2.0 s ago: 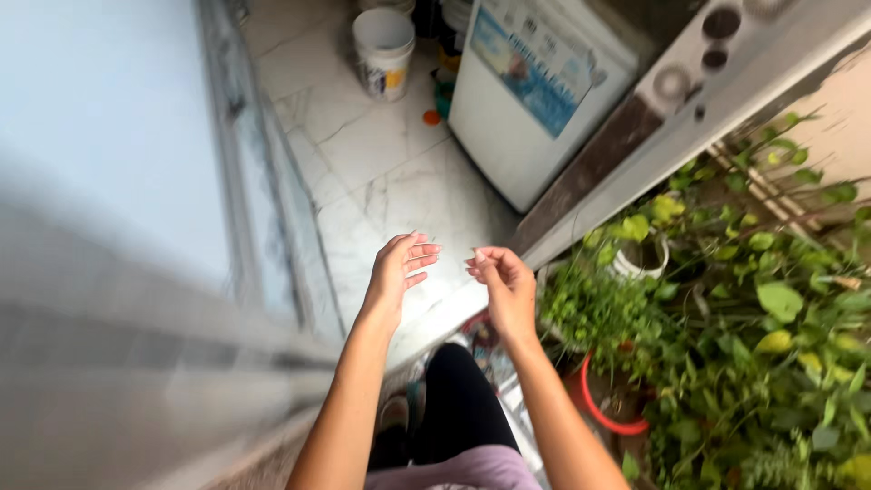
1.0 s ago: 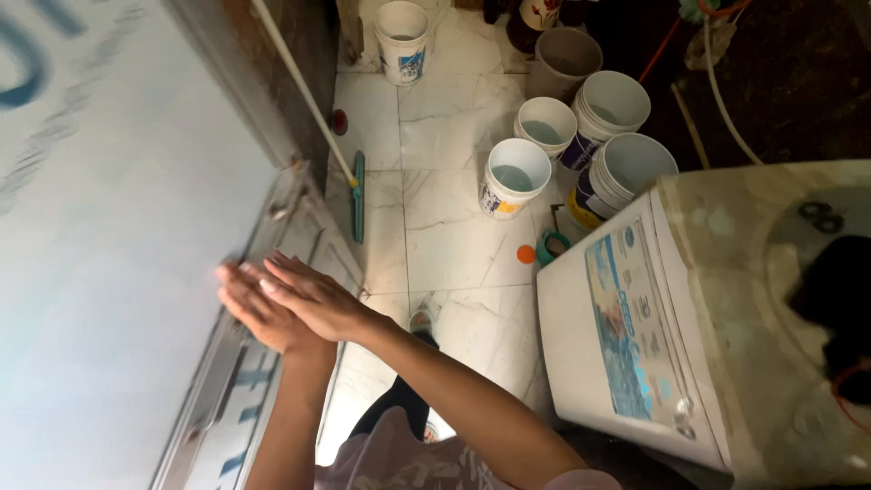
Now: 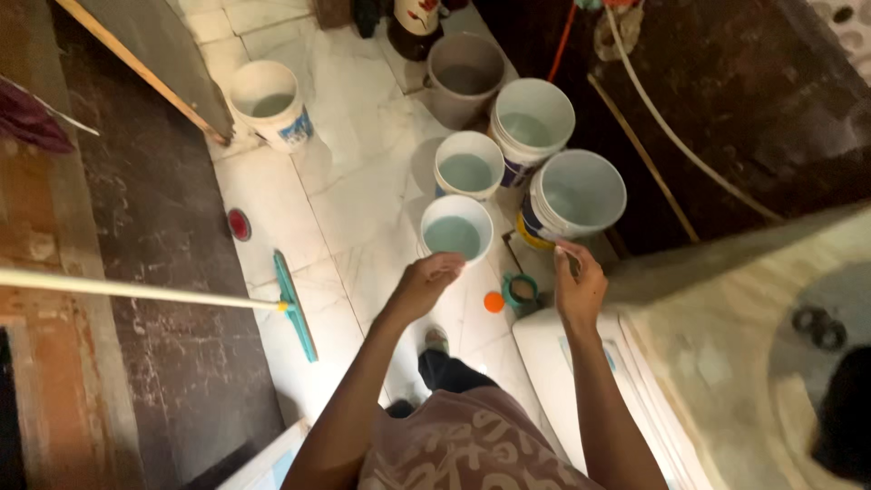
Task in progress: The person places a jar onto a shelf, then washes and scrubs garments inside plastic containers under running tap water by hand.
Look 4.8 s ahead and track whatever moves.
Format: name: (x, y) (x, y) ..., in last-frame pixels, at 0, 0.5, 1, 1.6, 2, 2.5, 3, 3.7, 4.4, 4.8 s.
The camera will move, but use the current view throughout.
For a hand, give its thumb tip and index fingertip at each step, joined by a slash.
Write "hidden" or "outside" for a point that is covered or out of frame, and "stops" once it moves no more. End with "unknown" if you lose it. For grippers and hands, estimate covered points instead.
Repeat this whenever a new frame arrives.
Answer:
pink plastic jug: hidden hidden hidden hidden outside outside outside outside (481, 51) outside
red and black bra: hidden hidden hidden hidden hidden outside outside outside (477, 48) outside
left hand: (455, 269)/(458, 257) (481, 167)/(480, 167) (538, 122)/(542, 130) (542, 112)/(546, 109) (597, 120)/(602, 119) (741, 208)/(743, 207) (861, 241)/(846, 240) (770, 228)/(749, 232) (446, 79)/(457, 71) outside
right hand: (560, 251)/(560, 242) (529, 150)/(524, 152) (564, 126)/(562, 128) (557, 97)/(554, 97) (621, 111)/(629, 103) (852, 259)/(854, 259) outside (824, 305)/(836, 294) (481, 105)/(476, 79) outside

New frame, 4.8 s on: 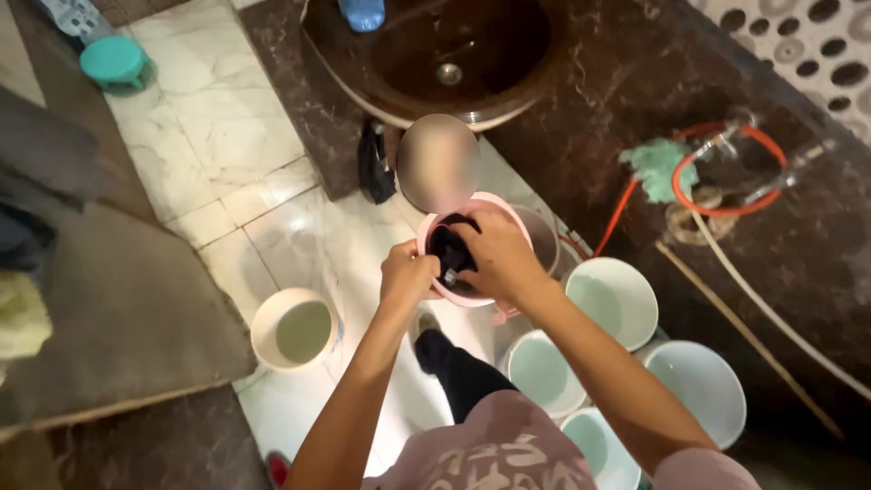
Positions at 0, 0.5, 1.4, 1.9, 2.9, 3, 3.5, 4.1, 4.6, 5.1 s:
pink plastic jug: (474, 250) (384, 101) (425, 79) (418, 54) (464, 64) stops
red and black bra: (456, 249) (373, 119) (410, 70) (407, 37) (459, 59) stops
clear jar of blue detergent: hidden outside outside outside (337, 2) (355, 9) (503, 158) (630, 355) (685, 427) (660, 445)
left hand: (432, 266)/(439, 254) (350, 130)/(359, 124) (402, 89)/(409, 86) (391, 70)/(384, 90) (352, 31)/outside (372, 45)/outside (485, 189)/(525, 133) (596, 369)/(652, 344) (661, 438)/(707, 417) (645, 453)/(681, 434)
right hand: (458, 273)/(450, 223) (385, 125)/(379, 112) (407, 44)/(412, 45) (401, 15)/(405, 11) (422, 59)/(428, 49) (444, 85)/(449, 77) (520, 241)/(539, 244) (584, 464)/(591, 479) outside outside

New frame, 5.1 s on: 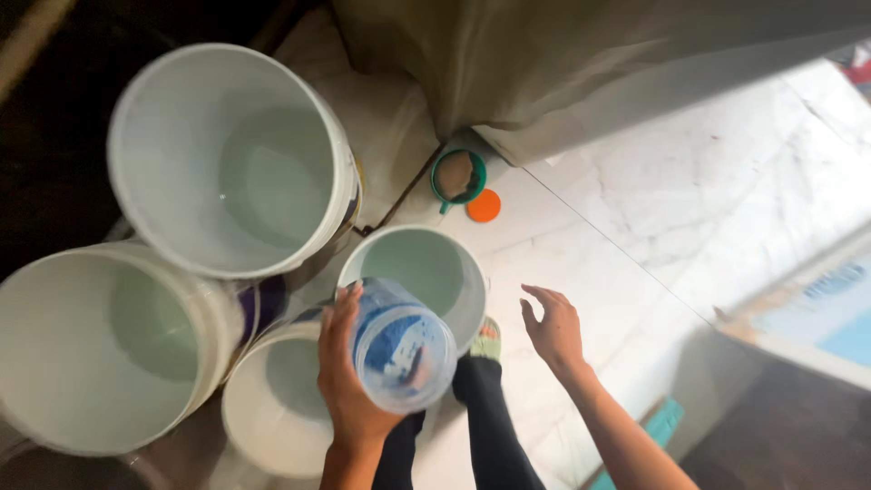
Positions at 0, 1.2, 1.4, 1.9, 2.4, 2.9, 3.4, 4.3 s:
clear jar of blue detergent: (396, 348) (452, 349) (465, 399) outside hidden hidden hidden hidden
orange jar lid: (483, 206) (595, 283) (605, 477) hidden hidden hidden hidden hidden
left hand: (424, 346)/(354, 300) (458, 376)/(401, 296) (465, 430)/(404, 329) outside unknown
right hand: (525, 299)/(527, 286) (581, 276)/(602, 257) (572, 399)/(540, 289) unknown

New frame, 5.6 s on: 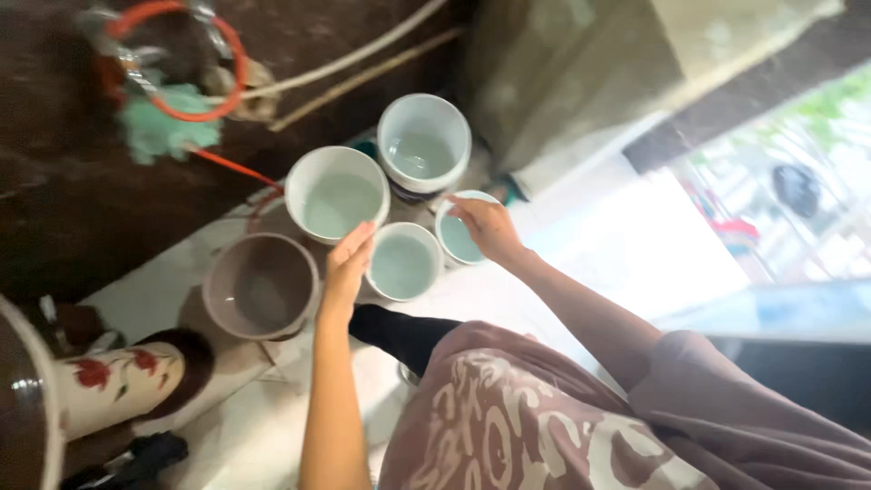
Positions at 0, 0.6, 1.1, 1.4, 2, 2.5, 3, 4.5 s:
green mug with beige garment: hidden (526, 218) (526, 218) (526, 218) (525, 251) (530, 216) (538, 387) outside
left hand: (367, 243)/(365, 226) (465, 278)/(465, 266) (526, 279)/(522, 275) (514, 270)/(507, 267) (514, 294)/(505, 293) (516, 300)/(504, 301) (482, 401)/(442, 391) outside
right hand: (459, 215)/(451, 205) (555, 265)/(556, 260) (560, 306)/(561, 303) (543, 297)/(545, 297) (562, 313)/(557, 316) (568, 292)/(562, 298) (513, 373)/(508, 383) outside

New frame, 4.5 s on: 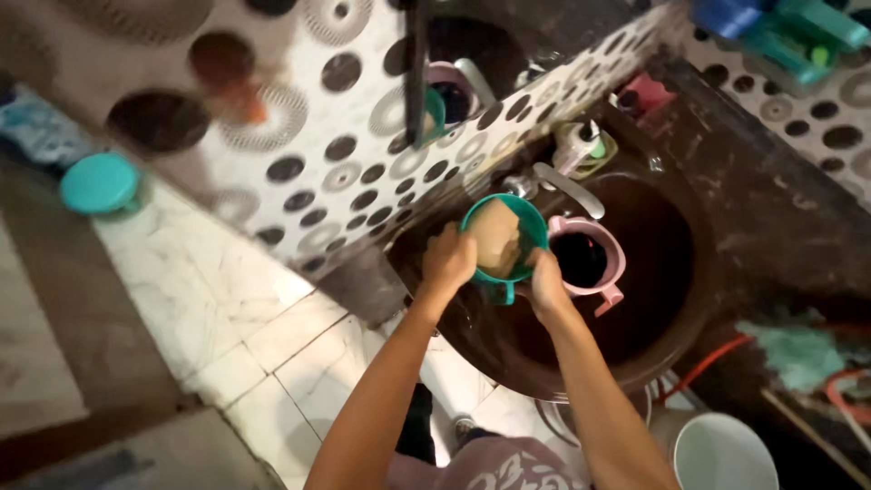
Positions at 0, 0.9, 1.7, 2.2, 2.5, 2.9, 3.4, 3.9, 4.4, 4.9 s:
green mug with beige garment: (502, 238) (464, 229) stops
chrome tap knob: (519, 186) (519, 186) (500, 185) (499, 188) (500, 182) (498, 181) (510, 178) (526, 186) stops
left hand: (468, 240)/(466, 237) (545, 225)/(538, 221) (512, 187)/(506, 173) (521, 184)/(501, 188) (516, 176)/(513, 175) (526, 188)/(510, 175) (543, 186)/(535, 165) (618, 223)/(612, 235) (580, 201)/(609, 209) (585, 185)/(609, 207)
right hand: (531, 257)/(519, 246) (583, 237)/(579, 239) (565, 221)/(556, 221) (568, 220)/(559, 219) (569, 229)/(557, 218) (568, 215)/(557, 216) (578, 201)/(577, 196) (644, 254)/(650, 240) (630, 224)/(631, 215) (568, 205)/(561, 210)

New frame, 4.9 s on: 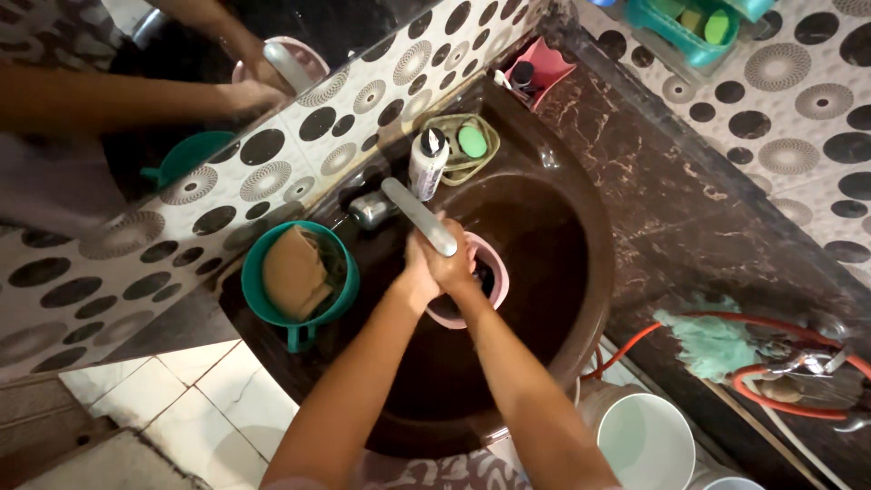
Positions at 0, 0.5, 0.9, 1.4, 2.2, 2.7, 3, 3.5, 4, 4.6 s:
pink plastic jug: (467, 279) (467, 279) (459, 289) (446, 297) (398, 338) stops
red and black bra: (463, 291) (463, 291) (451, 290) (465, 288) (448, 292) (447, 297) (459, 315) (466, 313) (448, 317) (466, 315)
left hand: (430, 209)/(456, 234) (463, 238)/(458, 247) (418, 272)/(410, 265) (426, 273)/(420, 266) (419, 267)/(427, 251) (417, 280)/(429, 264) (415, 299)/(437, 293) (423, 289)/(433, 289) (436, 334)/(433, 272) (411, 311)/(446, 295)
right hand: (420, 230)/(418, 233) (464, 263)/(463, 247) (453, 278)/(458, 266) (502, 276)/(507, 269) (510, 300)/(502, 290) (495, 301)/(473, 304) (518, 290)/(475, 285) (502, 303)/(481, 292) (457, 328)/(446, 323) (513, 312)/(510, 312)

